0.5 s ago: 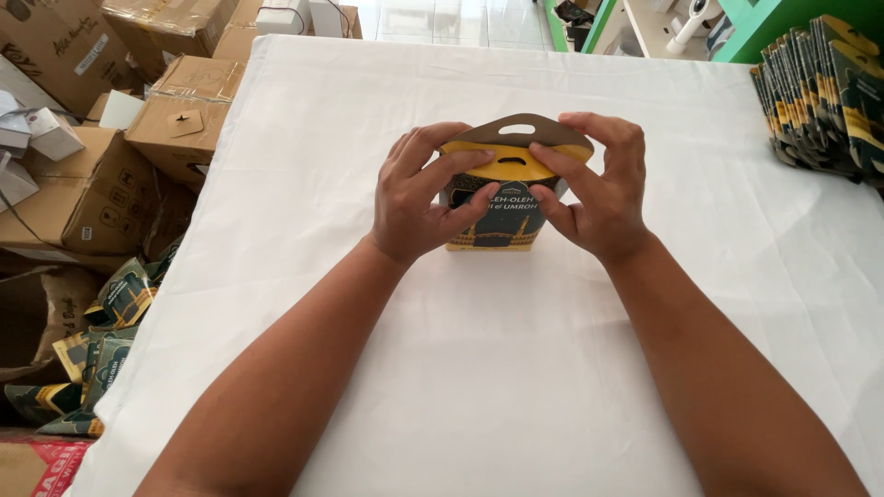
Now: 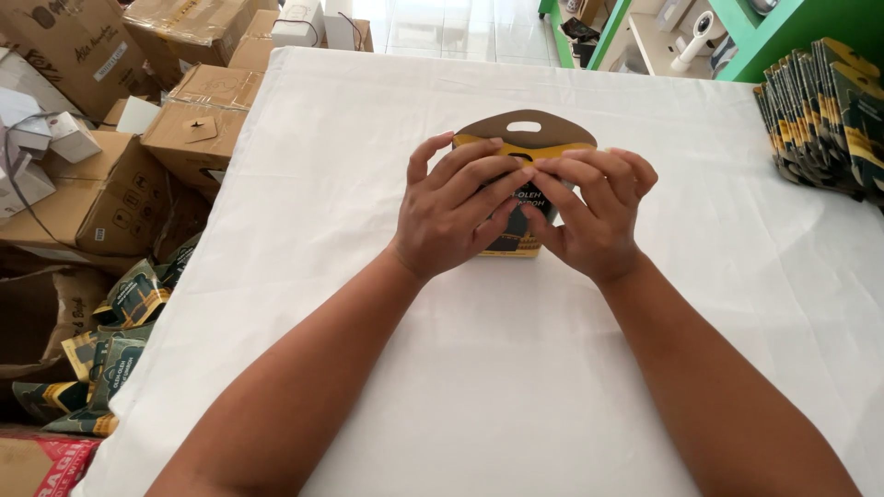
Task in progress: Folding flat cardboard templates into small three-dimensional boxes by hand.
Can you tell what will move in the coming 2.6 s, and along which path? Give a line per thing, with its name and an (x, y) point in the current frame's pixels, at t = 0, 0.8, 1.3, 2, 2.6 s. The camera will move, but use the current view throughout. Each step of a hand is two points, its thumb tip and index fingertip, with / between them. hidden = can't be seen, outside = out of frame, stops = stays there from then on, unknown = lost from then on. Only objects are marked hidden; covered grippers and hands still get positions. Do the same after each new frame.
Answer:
left hand: (518, 198)/(532, 177) (504, 191)/(513, 165) (521, 207)/(503, 119) (514, 156)/(494, 153) (516, 165)/(504, 158)
right hand: (519, 212)/(531, 175) (560, 178)/(580, 168) (538, 238)/(558, 153) (550, 155)/(545, 146) (563, 147)/(550, 154)

